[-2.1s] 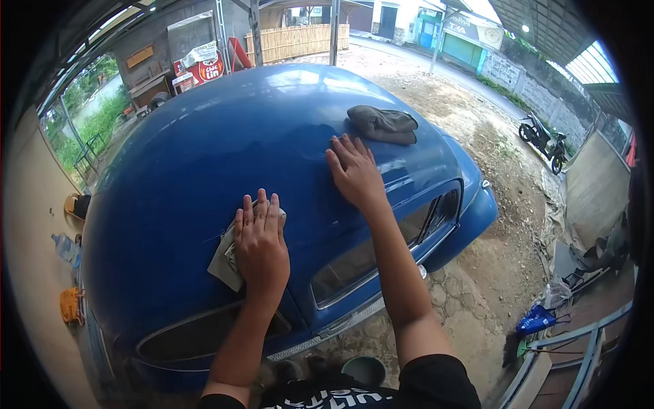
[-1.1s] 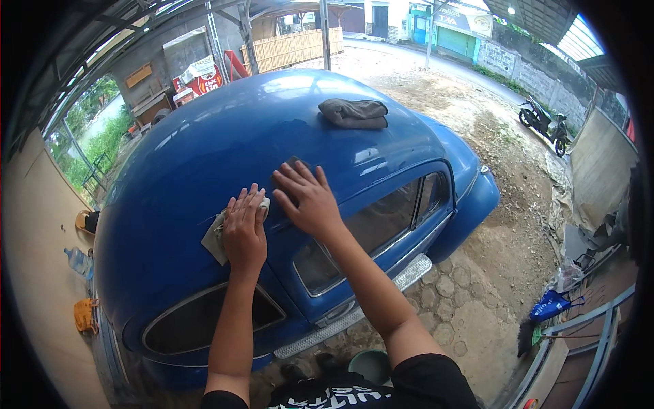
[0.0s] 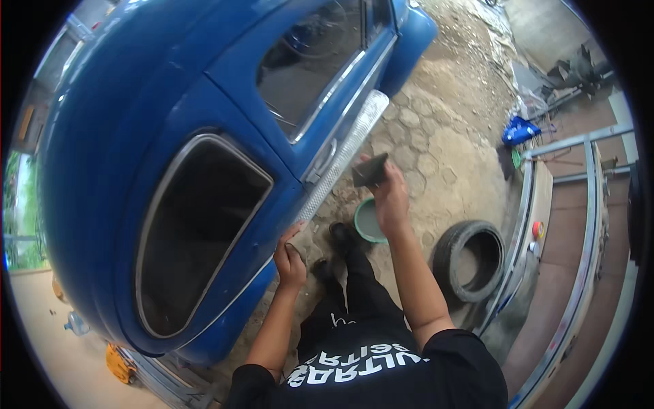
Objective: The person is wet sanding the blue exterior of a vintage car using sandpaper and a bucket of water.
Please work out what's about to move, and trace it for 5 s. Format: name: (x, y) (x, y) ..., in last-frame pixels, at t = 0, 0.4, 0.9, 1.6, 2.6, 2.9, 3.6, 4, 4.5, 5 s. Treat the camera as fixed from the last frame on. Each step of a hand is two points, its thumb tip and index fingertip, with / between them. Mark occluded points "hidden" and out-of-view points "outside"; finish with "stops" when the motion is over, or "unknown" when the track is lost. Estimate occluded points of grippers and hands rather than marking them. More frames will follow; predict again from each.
beige wiping cloth: (294, 243) (331, 252) (319, 258) (325, 256) (366, 159) (321, 94) (206, 55) (160, 85) (155, 83) (148, 29)
dark sandpaper piece: (370, 171) (402, 248) (376, 231) hidden (419, 191) (397, 93) hidden hidden hidden hidden
dark grey folded towel: outside outside outside outside outside outside outside outside (125, 9) (127, 5)
left hand: (290, 241)/(297, 226) (334, 245)/(326, 236) (322, 259)/(321, 252) (329, 255)/(326, 249) (377, 158)/(368, 144) (333, 83)/(312, 67) (208, 35)/(186, 33) (159, 67)/(136, 68) (151, 64)/(132, 65) (158, 15)/(133, 14)
right hand: (383, 165)/(365, 159) (405, 245)/(403, 244) (375, 236)/(373, 231) (371, 235)/(368, 230) (418, 191)/(418, 185) (403, 68)/(396, 90) outside outside (117, 36)/(124, 21) outside

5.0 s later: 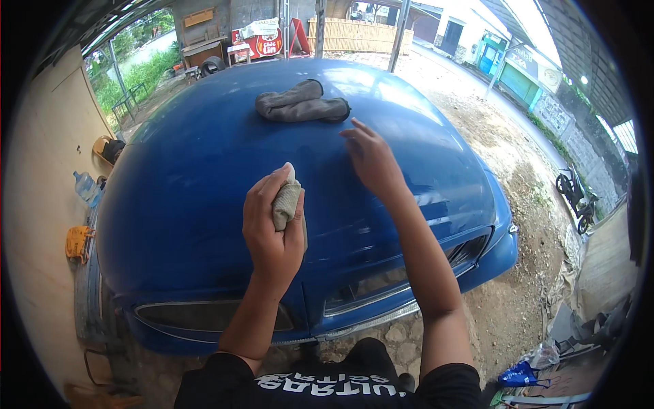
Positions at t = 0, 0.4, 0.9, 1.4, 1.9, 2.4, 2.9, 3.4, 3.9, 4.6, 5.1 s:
beige wiping cloth: (287, 202) (274, 182) (255, 194) (337, 198) (411, 208) (403, 197) (361, 210) (380, 213) (361, 143) (391, 209) (392, 190)
dark sandpaper piece: hidden (332, 161) hidden hidden hidden (451, 216) (451, 218) (455, 216) (454, 215) (437, 205) (446, 198)
left hand: (302, 193)/(286, 168) (290, 174)/(266, 155) (262, 182)/(234, 183) (361, 193)/(345, 174) (429, 210)/(423, 190) (415, 204)/(397, 176) (360, 215)/(363, 189) (390, 222)/(379, 197) (375, 149)/(360, 134) (390, 215)/(389, 191) (392, 193)/(388, 172)
right hand: (350, 144)/(344, 134) (304, 181)/(303, 152) (336, 191)/(324, 164) (427, 192)/(429, 170) (440, 225)/(446, 200) (450, 234)/(449, 216) (454, 232)/(449, 218) (454, 235)/(453, 217) (452, 233)/(452, 215) (438, 225)/(431, 204) (447, 218)/(442, 198)

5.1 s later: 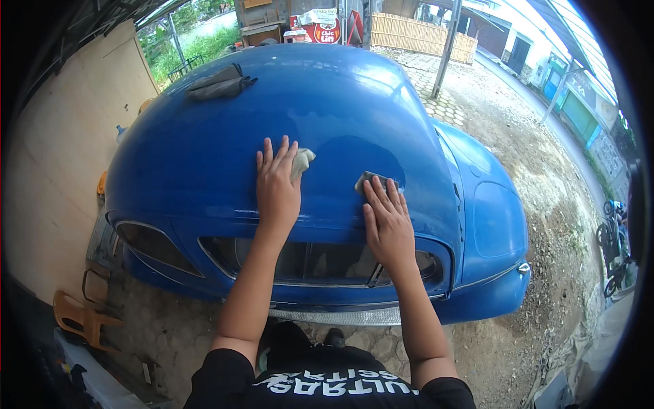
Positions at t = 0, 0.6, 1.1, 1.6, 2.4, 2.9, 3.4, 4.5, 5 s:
beige wiping cloth: (298, 164) (344, 208) (353, 110) (374, 215) (382, 213) (396, 207) (399, 211) (434, 233) (440, 263)
dark sandpaper piece: (370, 184) (392, 142) (409, 208) (402, 187) (412, 234) (430, 243) (416, 240) (427, 257) (429, 273)
left hand: (298, 167)/(295, 143) (341, 221)/(359, 195) (354, 115)/(357, 103) (368, 223)/(389, 201) (376, 219)/(395, 195) (394, 210)/(408, 192) (399, 216)/(409, 199) (429, 237)/(446, 227) (438, 263)/(448, 259)
right hand: (365, 209)/(365, 184) (386, 152)/(390, 137) (399, 230)/(406, 207) (397, 206)/(398, 183) (396, 258)/(408, 235) (424, 252)/(429, 241) (409, 253)/(419, 240) (425, 267)/(433, 259) (427, 283)/(433, 274)

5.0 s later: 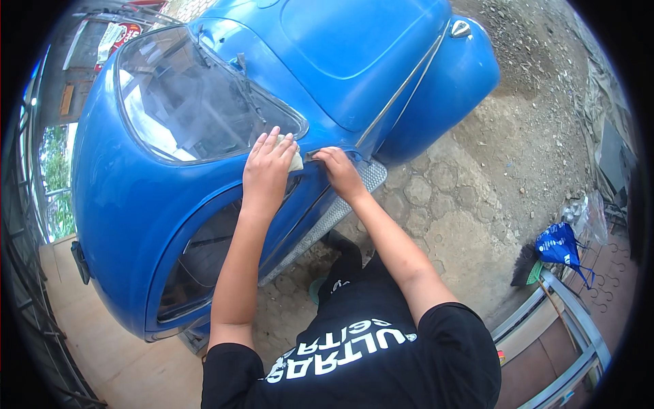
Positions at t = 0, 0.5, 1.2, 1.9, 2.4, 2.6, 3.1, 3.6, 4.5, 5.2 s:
beige wiping cloth: (289, 156) (298, 151) (299, 145) (318, 132) (331, 142) (327, 135) (312, 149) (227, 167) (135, 212) (132, 209)
dark sandpaper piece: (314, 155) (321, 145) (319, 125) (351, 142) (402, 150) (414, 154) (414, 150) (279, 141) (123, 161) (125, 178)
left hand: (287, 159)/(296, 142) (292, 156)/(302, 136) (295, 151)/(299, 130) (315, 138)/(312, 120) (347, 146)/(345, 126) (345, 138)/(353, 118) (319, 150)/(321, 133) (228, 169)/(229, 142) (143, 212)/(118, 203) (136, 207)/(111, 205)
right hand: (324, 165)/(317, 155) (328, 158)/(327, 141) (326, 134)/(323, 122) (355, 150)/(350, 143) (404, 155)/(404, 148) (417, 160)/(416, 153) (416, 157)/(414, 149) (286, 156)/(279, 139) (133, 156)/(121, 156) (129, 167)/(123, 165)

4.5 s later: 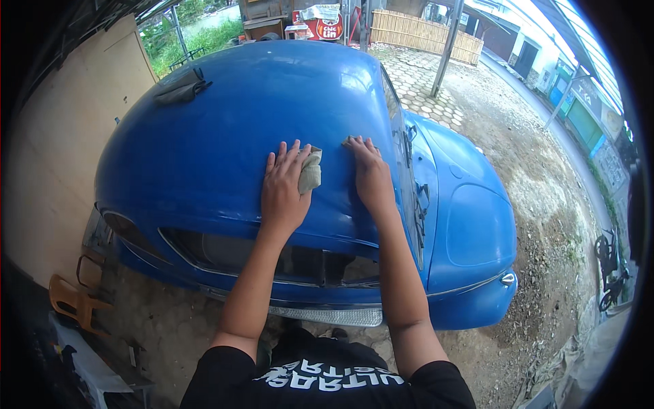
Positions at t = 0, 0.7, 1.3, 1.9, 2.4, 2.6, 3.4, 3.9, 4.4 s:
beige wiping cloth: (307, 170) (304, 163) (347, 107) (359, 116) (369, 128) (371, 136) (341, 228) (264, 182) (279, 186)
dark sandpaper piece: (350, 142) (327, 144) (368, 171) (394, 174) (417, 179) (416, 192) (394, 180) (319, 169) (314, 151)
left hand: (308, 178)/(310, 147) (306, 168)/(297, 135) (353, 111)/(349, 95) (358, 118)/(361, 102) (369, 132)/(369, 110) (370, 142)/(368, 121) (336, 232)/(353, 203) (265, 188)/(253, 154) (284, 191)/(267, 162)
right hand: (362, 154)/(353, 138) (347, 150)/(338, 139) (373, 190)/(375, 172) (395, 187)/(396, 174) (418, 189)/(418, 180) (417, 199)/(417, 190) (401, 198)/(406, 181) (296, 201)/(307, 168) (295, 177)/(306, 146)

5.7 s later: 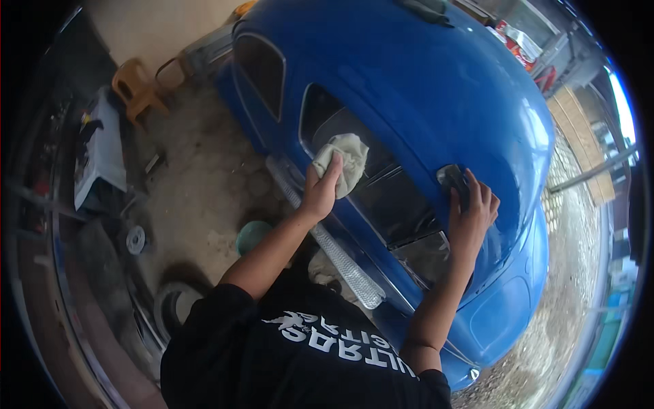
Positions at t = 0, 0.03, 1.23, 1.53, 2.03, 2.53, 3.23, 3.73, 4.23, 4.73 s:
beige wiping cloth: (343, 163) (338, 166) (205, 241) (228, 224) (276, 219) (379, 245) (440, 232) (462, 187) (468, 187) (479, 182)
left hand: (334, 153)/(347, 154) (331, 157)/(343, 159) (188, 232)/(208, 227) (211, 212)/(231, 213) (278, 203)/(286, 212) (354, 254)/(363, 230) (433, 201)/(440, 187) (469, 187)/(489, 171) (476, 191)/(495, 167) (476, 183)/(497, 168)
right hand: (456, 191)/(466, 174) (460, 192)/(469, 176) (268, 227)/(271, 225) (236, 226)/(249, 211) (295, 229)/(304, 219) (392, 261)/(389, 237) (433, 259)/(466, 244) (468, 210)/(489, 204) (475, 203)/(493, 193) (475, 200)/(497, 192)

